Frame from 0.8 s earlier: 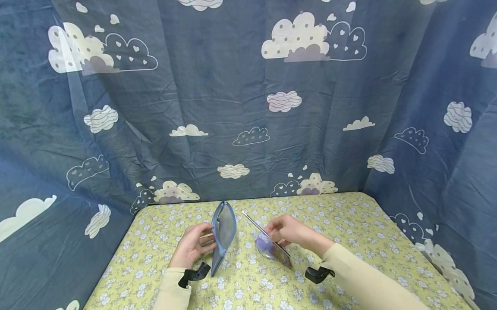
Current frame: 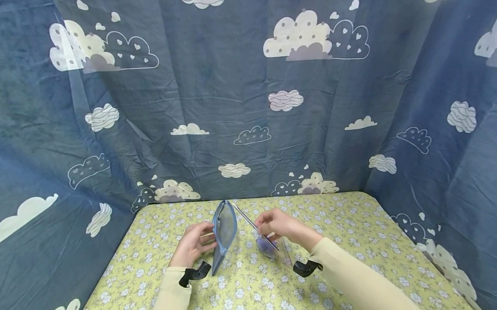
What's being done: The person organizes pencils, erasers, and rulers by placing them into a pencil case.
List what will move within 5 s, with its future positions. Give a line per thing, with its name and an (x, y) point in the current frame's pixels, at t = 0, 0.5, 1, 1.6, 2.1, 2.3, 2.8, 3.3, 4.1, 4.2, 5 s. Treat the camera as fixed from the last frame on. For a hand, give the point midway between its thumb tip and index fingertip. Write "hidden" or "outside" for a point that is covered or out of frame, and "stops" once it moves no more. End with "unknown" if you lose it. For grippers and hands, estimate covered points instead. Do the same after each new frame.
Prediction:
dark blue pencil: (256, 227) (250, 223) (240, 220) (232, 223) (229, 225) (229, 224) hidden hidden hidden hidden hidden
right hand: (264, 227) (256, 220) (245, 217) (237, 220) (235, 219) (234, 219) (235, 218) (241, 215) (258, 208) (260, 207) (276, 218)

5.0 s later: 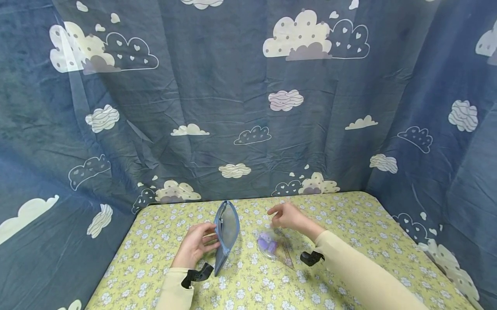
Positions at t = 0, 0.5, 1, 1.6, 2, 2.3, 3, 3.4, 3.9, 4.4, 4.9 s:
clear straight ruler: (273, 239) (273, 239) (273, 239) (273, 239) (274, 238) (275, 236) (278, 236) (281, 238) stops
right hand: (277, 219) (285, 230) (285, 236) (288, 238) (289, 240) (290, 240) (294, 239) (295, 238) (296, 237) (294, 234) (292, 233)

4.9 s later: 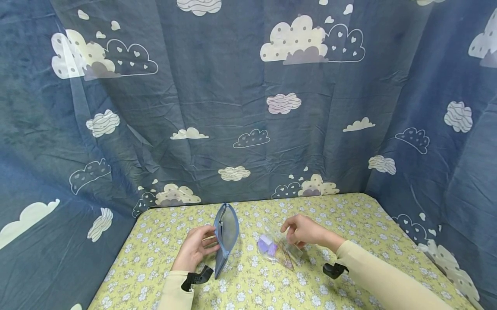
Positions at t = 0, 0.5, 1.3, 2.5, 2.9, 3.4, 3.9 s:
clear straight ruler: (283, 241) (280, 239) (270, 231) (252, 228) (244, 226) (232, 224) (228, 225)
right hand: (292, 235) (289, 232) (277, 223) (256, 218) (250, 218) (241, 218) (238, 218)

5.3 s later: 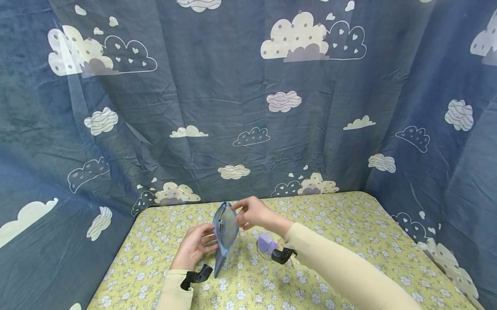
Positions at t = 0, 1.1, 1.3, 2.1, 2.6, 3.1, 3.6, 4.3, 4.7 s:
right hand: (241, 215) (262, 218) (266, 220) (284, 234) (284, 243) (284, 245) (285, 246) (286, 244) (287, 242)

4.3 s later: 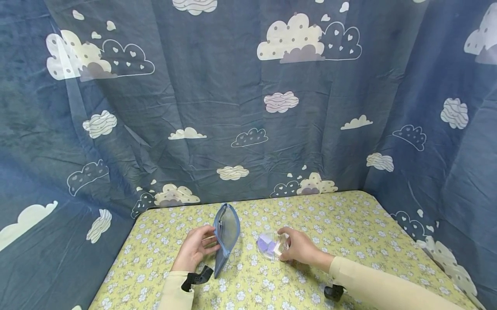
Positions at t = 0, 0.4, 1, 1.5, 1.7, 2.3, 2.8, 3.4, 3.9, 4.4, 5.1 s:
clear triangular set square: (280, 247) (281, 247) (280, 247) (281, 246) (281, 244) (279, 237) (273, 228) (264, 219) (252, 216) (242, 216) (230, 221)
right hand: (285, 244) (286, 242) (288, 239) (287, 240) (288, 237) (285, 228) (279, 218) (269, 207) (257, 204) (249, 207) (238, 215)

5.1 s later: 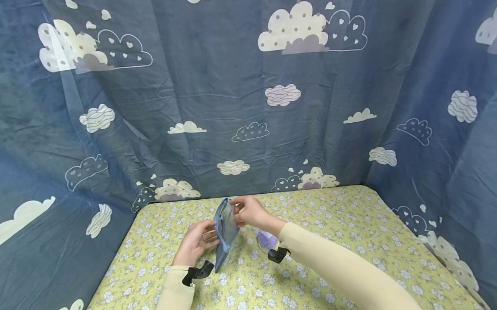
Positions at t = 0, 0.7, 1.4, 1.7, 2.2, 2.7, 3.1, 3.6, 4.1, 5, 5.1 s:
right hand: (239, 211) (240, 211) (253, 214) (259, 217) (266, 223) (272, 228) (270, 232) (271, 234) (270, 232) (276, 227) (276, 227)

